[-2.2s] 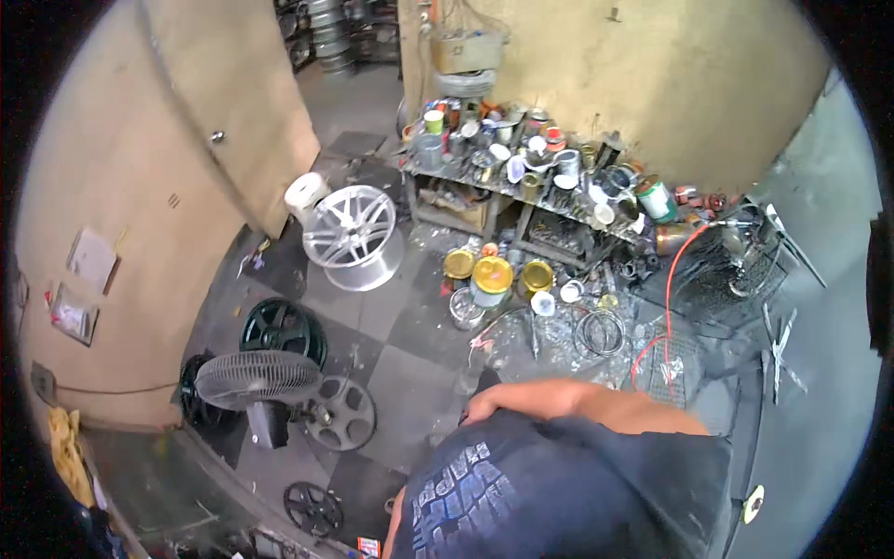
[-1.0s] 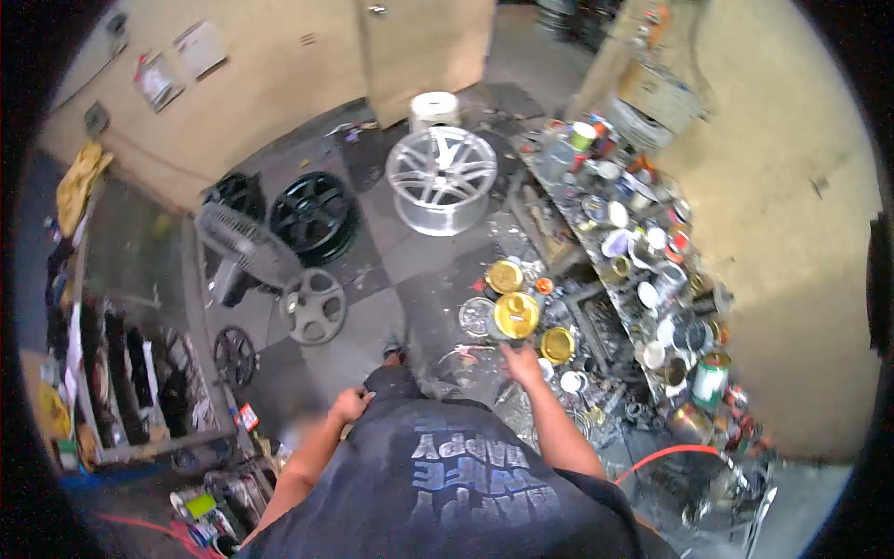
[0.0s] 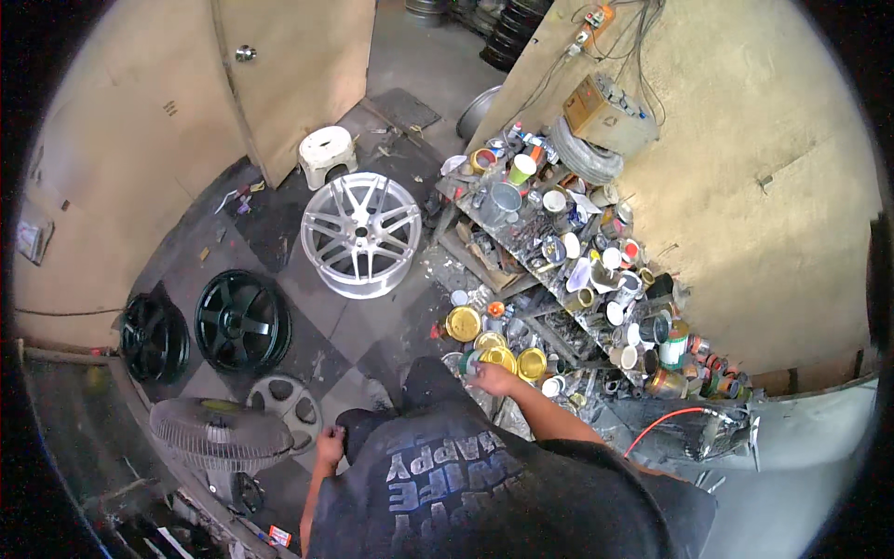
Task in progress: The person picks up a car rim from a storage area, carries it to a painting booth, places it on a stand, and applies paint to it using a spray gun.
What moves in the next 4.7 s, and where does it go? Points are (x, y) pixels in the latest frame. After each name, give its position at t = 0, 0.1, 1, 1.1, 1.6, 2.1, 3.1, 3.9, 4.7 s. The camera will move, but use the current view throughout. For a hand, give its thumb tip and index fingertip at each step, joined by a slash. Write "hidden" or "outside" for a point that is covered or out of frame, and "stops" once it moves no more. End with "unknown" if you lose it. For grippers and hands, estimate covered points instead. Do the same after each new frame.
left hand: (343, 430)/(339, 434) (341, 437)/(340, 441) (348, 367)/(344, 368) (352, 398)/(345, 398) (348, 364)/(347, 367) (293, 340)/(293, 346) (205, 241)/(205, 243) (255, 102)/(257, 100) unknown
right hand: (467, 379)/(474, 366) (472, 348)/(480, 332) (466, 155)/(466, 150) (427, 218)/(422, 216) (403, 228)/(401, 223) (371, 283)/(368, 279) (342, 245)/(349, 250) (322, 198)/(326, 207) (286, 222)/(290, 231)

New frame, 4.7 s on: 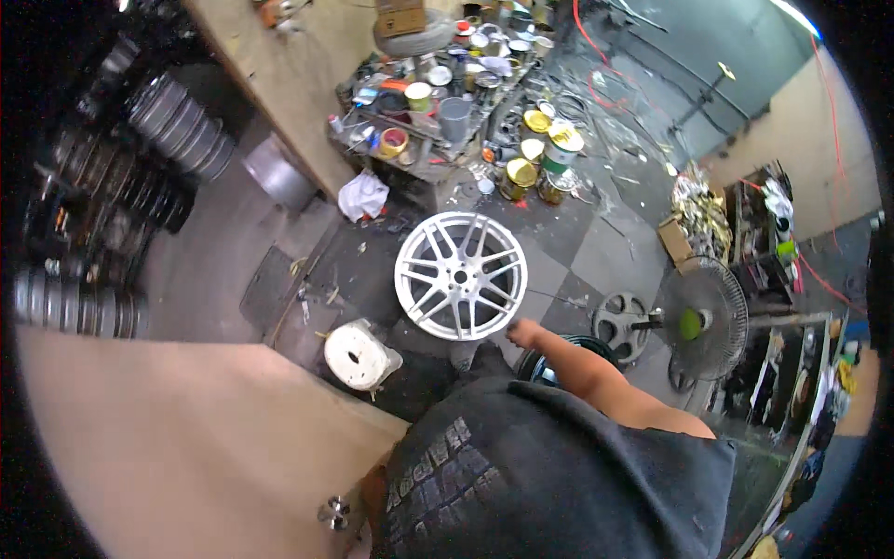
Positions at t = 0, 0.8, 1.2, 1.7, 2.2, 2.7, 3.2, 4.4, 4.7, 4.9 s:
right hand: (506, 339)/(509, 336) (530, 337)/(534, 335) (483, 291)/(484, 290) (383, 121)/(384, 127) (433, 26)/(434, 28) (402, 109)/(401, 106) (383, 173)/(389, 176) (375, 170)/(379, 176) (380, 179)/(381, 186) (377, 210)/(381, 218)

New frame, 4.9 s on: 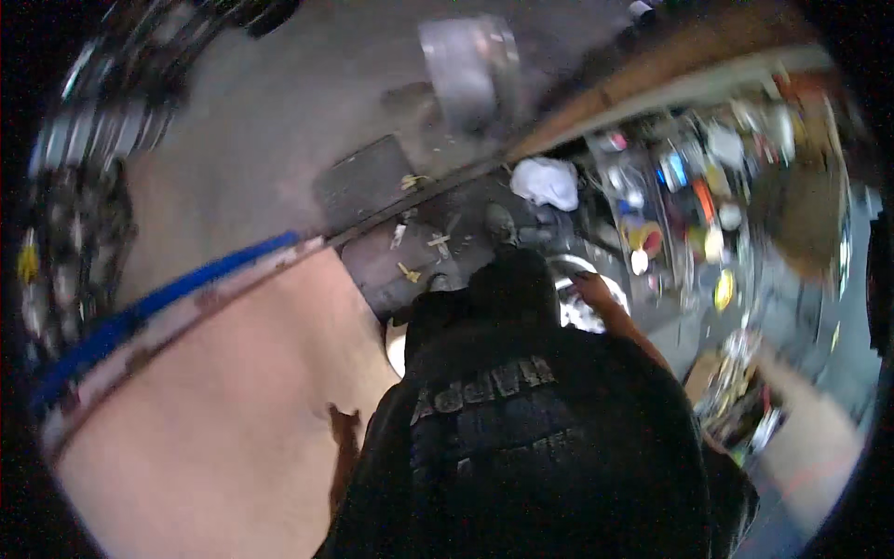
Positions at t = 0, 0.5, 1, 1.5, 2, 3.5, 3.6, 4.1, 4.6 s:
bright silver mesh-spoke rim: (584, 298) (584, 298) (584, 298) (584, 298) (584, 298) (569, 300) (570, 302) (534, 333) (505, 337)
left hand: (354, 405)/(330, 403) (377, 402)/(365, 396) (372, 392)/(365, 391) (433, 460)/(425, 456) (434, 470)/(425, 464) (396, 515)/(388, 514) (394, 518)/(388, 515) (405, 519)/(401, 517) (405, 519)/(401, 517)
right hand: (572, 277)/(567, 279) (541, 394)/(543, 393) (569, 399)/(569, 393) (613, 428)/(615, 425) (599, 446)/(601, 439) (630, 334)/(623, 332) (629, 334)/(621, 334) (555, 390)/(543, 390) (544, 399)/(538, 397)

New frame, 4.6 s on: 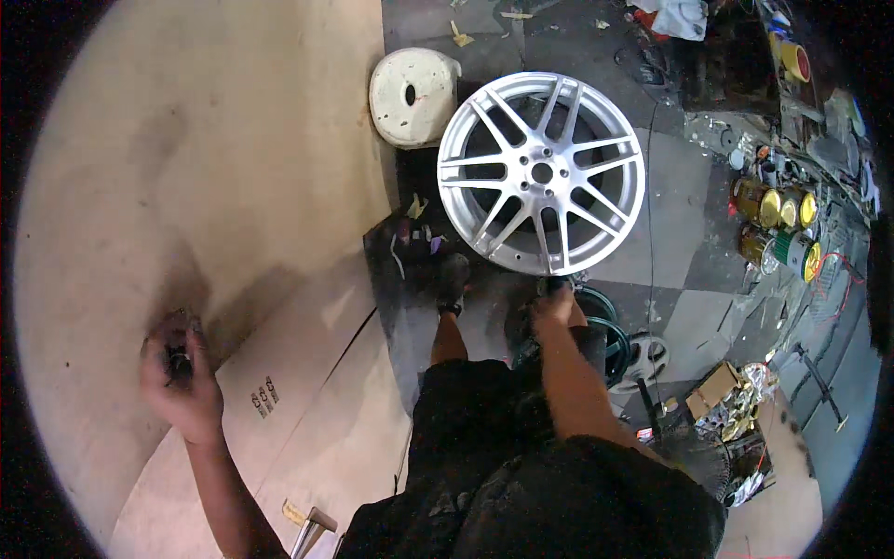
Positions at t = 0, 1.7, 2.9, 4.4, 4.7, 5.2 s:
bright silver mesh-spoke rim: (541, 173) (481, 200) (481, 200) hidden hidden hidden
left hand: (184, 332)/(178, 320) (453, 384)/(447, 364) (515, 202)/(503, 199) unknown
right hand: (567, 282)/(552, 282) (678, 355)/(671, 355) (725, 165)/(715, 163) unknown

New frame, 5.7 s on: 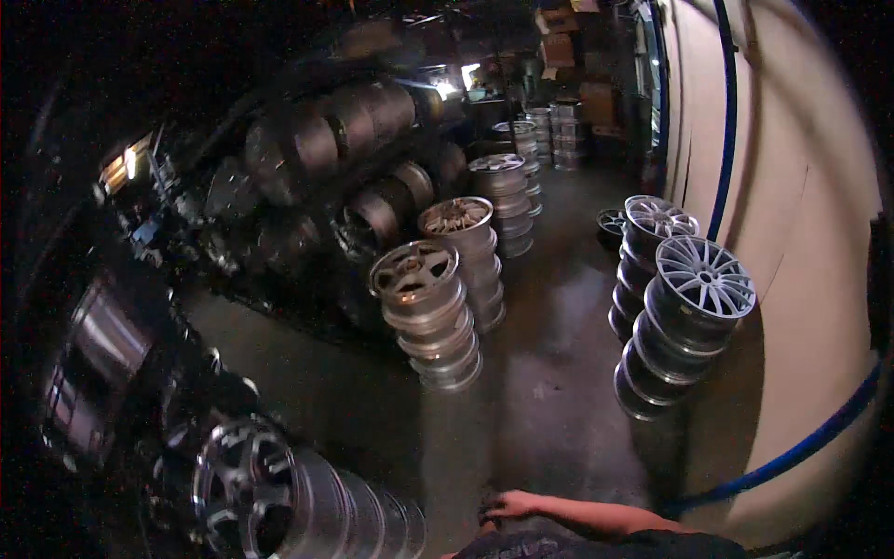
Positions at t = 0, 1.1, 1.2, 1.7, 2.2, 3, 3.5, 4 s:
silver ten-spoke rim: (659, 222) (659, 222) (659, 222) (659, 222) (664, 229) (639, 220) (613, 239) (584, 299)
left hand: (472, 549)/(471, 543) (515, 328)/(515, 328) (519, 312)/(519, 313) (568, 251)/(569, 251) (626, 208)/(624, 212) (611, 200)/(614, 204) (601, 214)/(602, 223) (609, 265)/(612, 273)
right hand: (488, 518)/(490, 508) (608, 314)/(612, 323) (602, 293)/(606, 301) (632, 260)/(635, 266) (694, 232)/(703, 245) (663, 220)/(669, 230) (612, 214)/(618, 227) (549, 283)/(540, 306)

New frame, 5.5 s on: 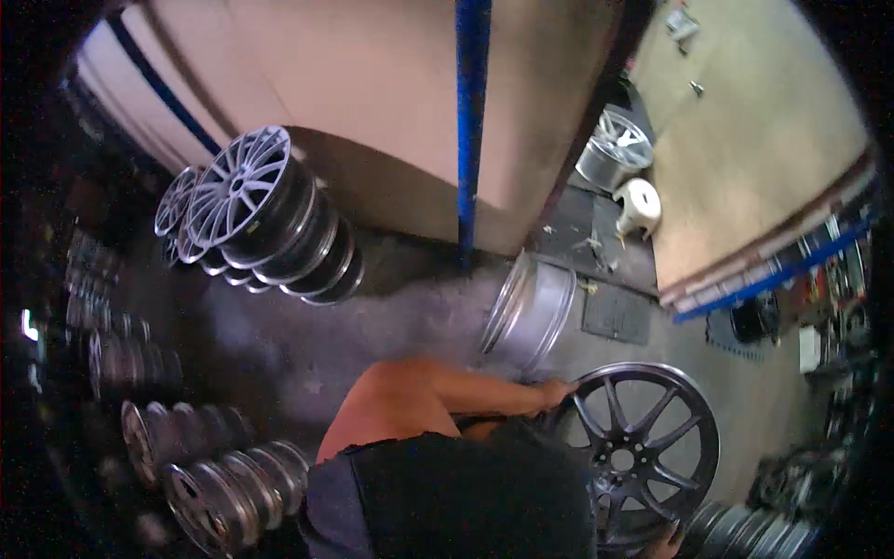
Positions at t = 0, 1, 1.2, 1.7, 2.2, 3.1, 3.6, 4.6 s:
silver ten-spoke rim: (629, 458) (710, 199) (694, 161) (625, 82) (561, 35) (465, 3) outside (337, 8)
left hand: (579, 388)/(574, 395) (649, 199)/(644, 207) (639, 173)/(632, 182) (590, 101)/(584, 112) (538, 58)/(533, 65) (454, 19)/(450, 28) (415, 13)/(410, 19) (328, 20)/(323, 25)
right hand: (679, 519)/(684, 515) (761, 224)/(761, 222) (739, 169)/(738, 166) (664, 76)/(661, 76) (594, 24)/(591, 22) outside outside outside

